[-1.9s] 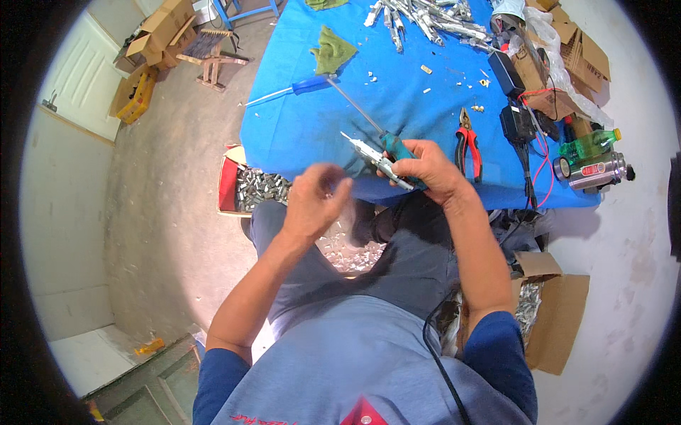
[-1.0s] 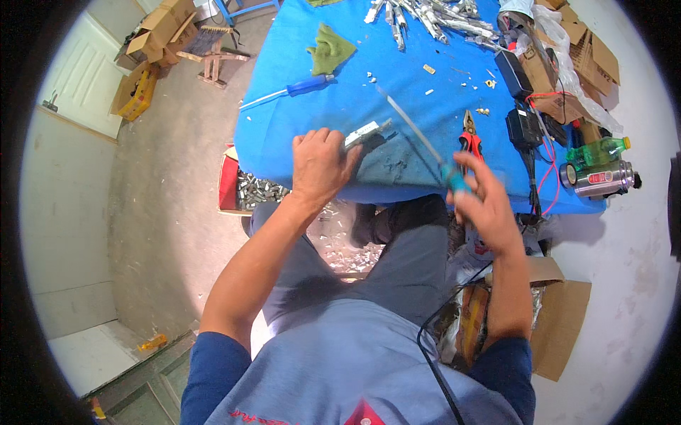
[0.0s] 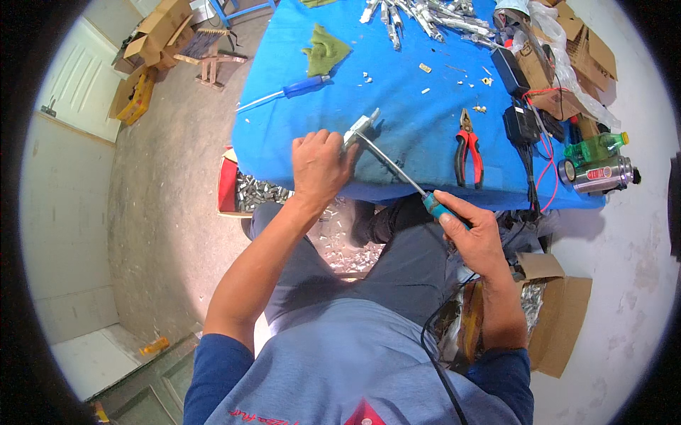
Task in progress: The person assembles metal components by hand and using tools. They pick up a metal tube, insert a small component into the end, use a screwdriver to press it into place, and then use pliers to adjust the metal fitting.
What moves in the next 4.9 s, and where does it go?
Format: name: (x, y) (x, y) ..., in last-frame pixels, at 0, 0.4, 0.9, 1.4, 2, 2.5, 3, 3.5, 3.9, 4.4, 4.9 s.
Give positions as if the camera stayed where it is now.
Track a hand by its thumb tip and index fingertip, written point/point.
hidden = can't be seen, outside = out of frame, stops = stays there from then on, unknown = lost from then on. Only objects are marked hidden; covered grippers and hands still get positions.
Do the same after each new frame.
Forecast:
teal-handled screwdriver: (419, 190) (427, 184) (428, 182) (438, 166) (432, 176) (427, 182) (432, 181) (440, 170) (433, 164) (435, 173) (434, 163)
right hand: (443, 220)/(438, 198) (451, 205)/(440, 188) (450, 200)/(440, 184) (465, 176)/(452, 166) (457, 195)/(445, 179) (445, 208)/(438, 181) (454, 194)/(441, 183) (465, 180)/(450, 172) (456, 179)/(445, 163) (458, 184)/(444, 175) (453, 175)/(443, 161)

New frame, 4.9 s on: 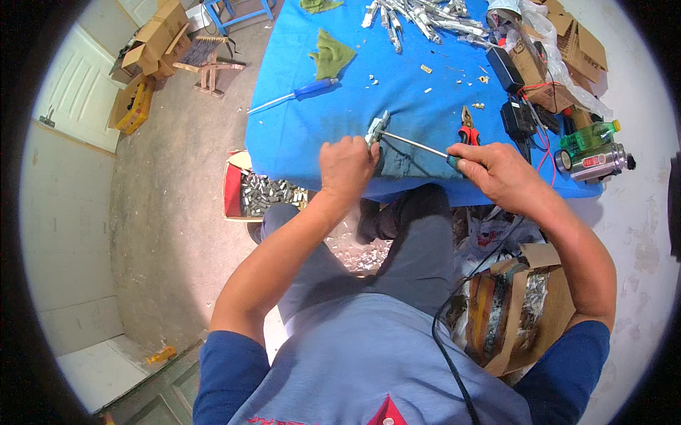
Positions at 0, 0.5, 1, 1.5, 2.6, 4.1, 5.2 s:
teal-handled screwdriver: (442, 155) (443, 161) (444, 149) (441, 150) (441, 168) (441, 188) (434, 183)
right hand: (459, 165)/(450, 154) (464, 168)/(452, 163) (460, 156)/(451, 145) (459, 161)/(447, 147) (459, 183)/(454, 170) (455, 210)/(456, 193) (451, 202)/(450, 187)

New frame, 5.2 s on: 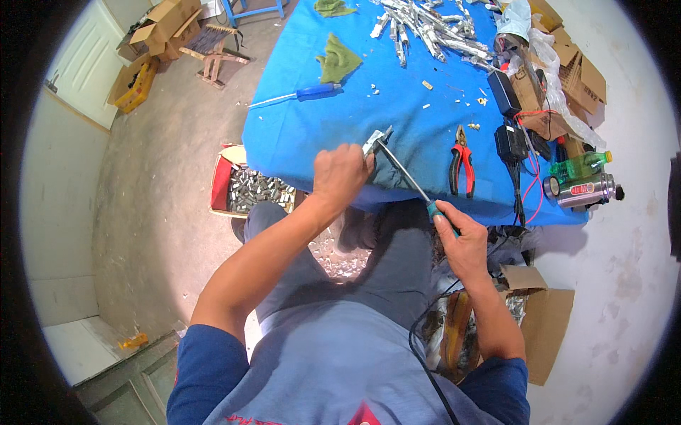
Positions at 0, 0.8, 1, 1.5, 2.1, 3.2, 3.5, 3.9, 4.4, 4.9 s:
teal-handled screwdriver: (425, 197) (431, 114) (418, 102) (411, 101) stops
silver metal fitting body: (371, 143) (347, 182) (342, 196) (360, 240) (345, 287) (350, 286) (361, 286) (387, 298) (372, 295) (363, 289)
slim metal lever piece: hidden hidden hidden hidden (367, 300) (358, 316) (379, 304) (408, 284) (383, 300) (372, 288)
left hand: (371, 157)/(354, 162) (350, 192)/(337, 201) (345, 206)/(333, 216) (357, 254)/(364, 260) (338, 260)/(356, 268) (355, 278)/(354, 292) (371, 296)/(364, 301) (347, 285)/(364, 299) (380, 304)/(377, 304) (370, 295)/(371, 300)
right hand: (438, 217)/(439, 202) (427, 132)/(439, 120) (410, 134)/(423, 130) (368, 227)/(362, 235) (388, 286)/(382, 281) (366, 322)/(382, 314) (376, 321)/(393, 314) (411, 293)/(421, 289) (385, 305)/(389, 297) (374, 300)/(376, 289)

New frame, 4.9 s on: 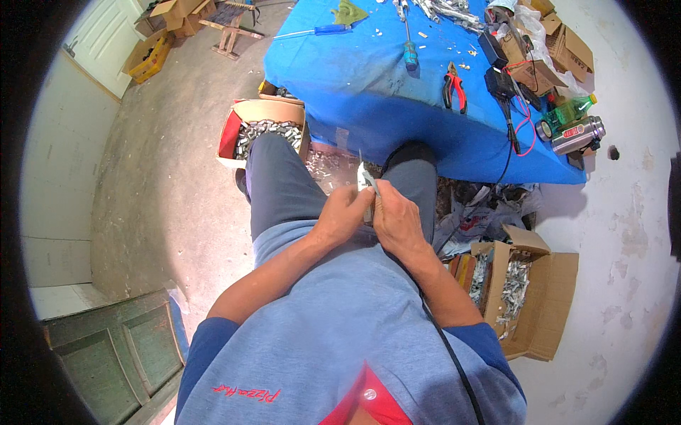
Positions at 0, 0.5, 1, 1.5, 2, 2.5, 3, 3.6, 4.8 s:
silver metal fitting body: (364, 186) (371, 185) (371, 192) (367, 190) (365, 200) (363, 214) (366, 218) (388, 219) (372, 216)
slim metal lever piece: (373, 184) (384, 185) (382, 187) (398, 189) (536, 246) hidden hidden hidden hidden
left hand: (372, 190)/(372, 205) (378, 192)/(374, 208) (378, 197)/(373, 219) (373, 198)/(363, 219) (367, 197)/(361, 222) (370, 195)/(359, 220) (373, 195)/(369, 221) (384, 217)/(372, 236) (377, 225)/(371, 225)
right hand: (375, 196)/(377, 188) (381, 195)/(378, 202) (385, 193)/(385, 207) (396, 200)/(397, 204) (538, 240)/(534, 242) (451, 211)/(455, 198) (396, 219)/(393, 206) (405, 222)/(408, 217) (385, 220)/(394, 221)

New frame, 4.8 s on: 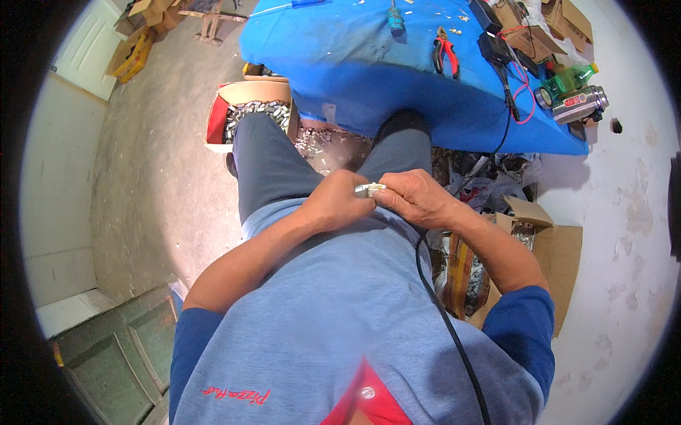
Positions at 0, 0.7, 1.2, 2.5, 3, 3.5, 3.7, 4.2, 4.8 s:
silver metal fitting body: (363, 191) (360, 184) (371, 190) (341, 171) (339, 141) (348, 170) (352, 173) (351, 165) (339, 177)
small whitish metal end piece: (378, 188) (376, 179) (377, 186) (350, 169) (346, 140) (360, 156) (364, 164) (361, 157) (347, 169)
left hand: (369, 201)/(362, 201) (378, 194)/(367, 207) (365, 175)/(358, 209) (335, 154)/(333, 180) (326, 133)/(336, 154) (339, 154)/(349, 182) (357, 174)/(354, 199) (366, 173)/(364, 183) (353, 177)/(348, 187)
right hand: (376, 195)/(387, 195) (376, 185)/(388, 187) (375, 194)/(388, 189) (348, 175)/(356, 176) (344, 148)/(349, 155) (364, 159)/(360, 150) (370, 170)/(362, 158) (366, 166)/(366, 156) (354, 174)/(349, 174)

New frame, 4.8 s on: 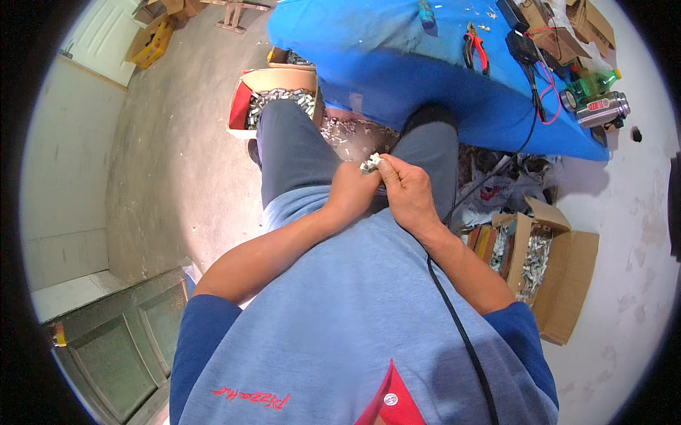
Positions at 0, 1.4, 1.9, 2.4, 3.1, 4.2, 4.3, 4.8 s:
silver metal fitting body: (367, 167) (381, 168) (370, 154) (372, 135) (365, 156) (380, 169) (381, 172) (384, 177)
small whitish metal end piece: (377, 158) (393, 163) (380, 150) (382, 134) (536, 181) hidden hidden hidden
left hand: (381, 168)/(375, 177) (374, 145)/(379, 182) (357, 141)/(365, 167) (357, 124)/(369, 150) (366, 134)/(357, 171) (380, 143)/(390, 172) (382, 145)/(393, 172) (389, 152)/(403, 166)
right hand: (384, 164)/(378, 164) (394, 169)/(397, 157) (381, 157)/(383, 156) (380, 142)/(373, 150) (531, 190)/(536, 184) (402, 153)/(392, 159) (403, 153)/(393, 158) (407, 157)/(394, 156)

